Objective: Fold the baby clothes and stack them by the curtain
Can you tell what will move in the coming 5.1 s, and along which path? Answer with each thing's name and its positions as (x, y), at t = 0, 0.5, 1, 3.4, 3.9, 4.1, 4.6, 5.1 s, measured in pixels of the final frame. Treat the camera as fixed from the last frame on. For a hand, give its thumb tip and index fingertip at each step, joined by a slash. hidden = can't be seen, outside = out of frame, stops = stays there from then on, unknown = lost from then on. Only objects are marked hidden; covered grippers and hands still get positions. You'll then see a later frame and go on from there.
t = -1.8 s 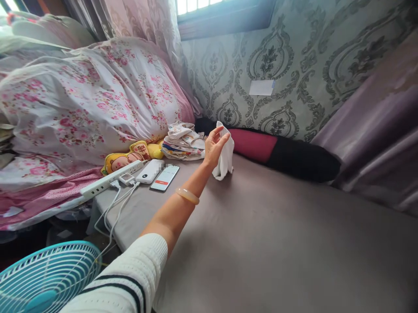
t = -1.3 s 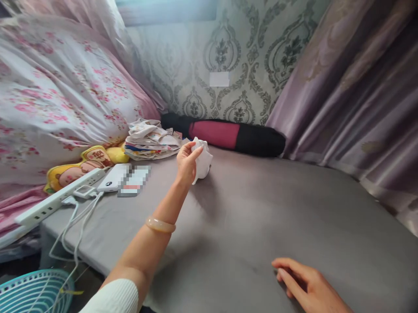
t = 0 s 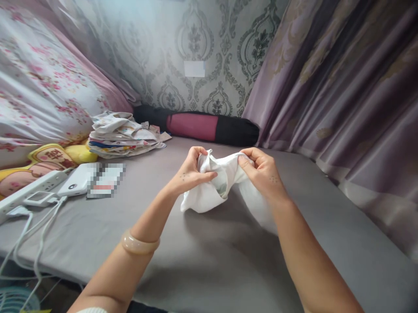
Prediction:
white baby shirt with bear print: (219, 181) (229, 183) (231, 188) (228, 148) (222, 167) (230, 165) (225, 155) (223, 154)
left hand: (217, 175)/(206, 155) (213, 177)/(202, 173) (227, 184)/(216, 183) unknown
right hand: (238, 156)/(237, 158) (253, 153)/(253, 150) (247, 159)/(243, 157) (270, 119)/(268, 124) (271, 130)/(258, 134) (270, 134)/(260, 138) (266, 122)/(263, 128) (265, 126)/(263, 129)

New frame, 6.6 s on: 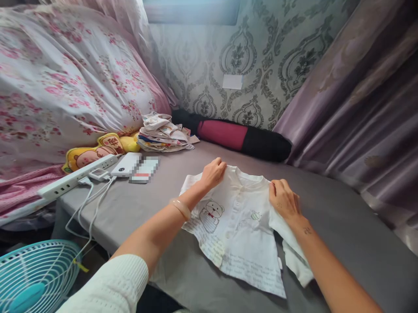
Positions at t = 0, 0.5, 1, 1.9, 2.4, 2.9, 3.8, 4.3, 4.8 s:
white baby shirt with bear print: (236, 222) (236, 216) (237, 210) (236, 209) (242, 203) (241, 201) (240, 201) (239, 202) (234, 203)
left hand: (226, 167)/(225, 168) (226, 167)/(225, 169) (230, 166)/(228, 167) (231, 168)/(229, 168) (210, 167)/(205, 172) (197, 174)/(194, 177) (195, 170)/(193, 167) (193, 167)/(190, 166) unknown
right hand: (271, 185)/(271, 185) (265, 182)/(265, 183) (264, 179)/(264, 181) (257, 178)/(257, 179) (280, 187)/(279, 192) (286, 207)/(287, 208) (305, 226)/(303, 221) (328, 241)/(305, 224) (314, 222)/(316, 229)

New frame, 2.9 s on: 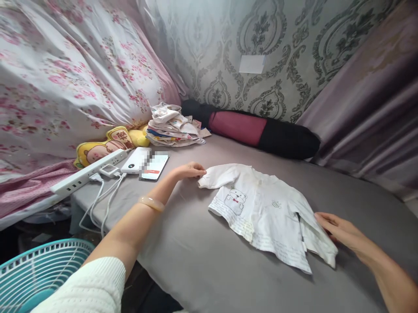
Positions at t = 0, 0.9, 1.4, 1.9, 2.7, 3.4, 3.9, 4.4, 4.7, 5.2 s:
white baby shirt with bear print: (258, 206) (256, 205) (255, 206) (247, 204) (250, 206) (249, 208) (248, 205) (254, 202) stops
left hand: (209, 175)/(205, 176) (208, 170)/(205, 166) (206, 166)/(201, 164) unknown
right hand: (313, 217)/(313, 217) (334, 238)/(331, 232) (366, 261)/(334, 237) (347, 235)/(347, 242) (348, 226)/(344, 223) (287, 184)/(284, 185) (287, 183)/(283, 183) unknown

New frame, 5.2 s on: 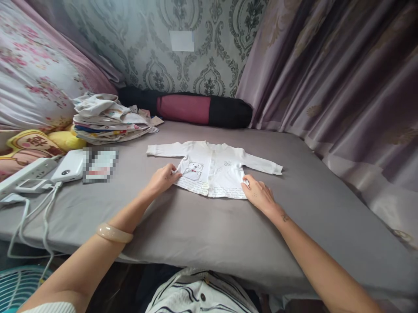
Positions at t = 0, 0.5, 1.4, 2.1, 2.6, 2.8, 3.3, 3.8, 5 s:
left hand: (181, 174)/(176, 172) (206, 196)/(203, 189) (213, 179)/(214, 173) (216, 188)/(218, 174) (216, 187)/(215, 173) (214, 186)/(212, 172) (196, 179)/(193, 167) (195, 187)/(193, 168) (234, 161)/(239, 158)
right hand: (244, 184)/(243, 181) (218, 197)/(216, 193) (223, 179)/(217, 174) (217, 157)/(223, 150) (216, 160)/(220, 153) (221, 175)/(222, 165) (227, 182)/(226, 171) (227, 191)/(225, 179) (284, 170)/(281, 170)

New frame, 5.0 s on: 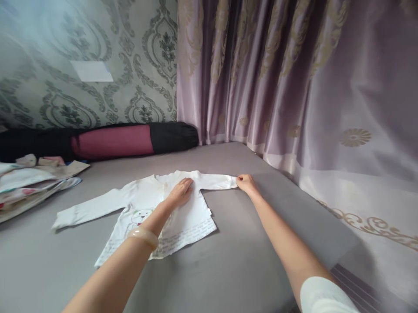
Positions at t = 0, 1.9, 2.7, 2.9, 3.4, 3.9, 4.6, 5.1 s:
left hand: (190, 188)/(195, 181) (183, 187)/(183, 175) (153, 196)/(154, 184) (153, 197)/(153, 182) (150, 199)/(155, 185) (155, 195)/(157, 188) stops
right hand: (238, 179)/(236, 180) (196, 159)/(193, 159) (174, 172)/(170, 174) (167, 172)/(164, 176) (157, 188)/(153, 187) (168, 186)/(175, 177) (178, 180)/(187, 173) (164, 182)/(170, 175)

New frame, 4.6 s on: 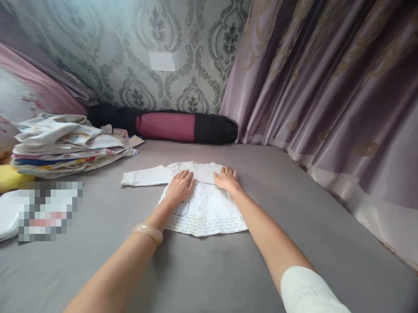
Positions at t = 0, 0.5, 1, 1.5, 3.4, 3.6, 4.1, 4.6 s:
left hand: (194, 180)/(193, 174) (195, 181)/(194, 173) (194, 181)/(194, 174) (194, 181)/(193, 174) (127, 158)/(126, 160) (140, 149)/(137, 151) (175, 152)/(173, 155) (189, 167)/(191, 166)
right hand: (214, 173)/(222, 167) (201, 171)/(206, 165) (204, 196)/(208, 183) (221, 205)/(222, 192) (170, 170)/(175, 166) (168, 170)/(175, 165) (209, 163)/(202, 165) (213, 164)/(204, 166)

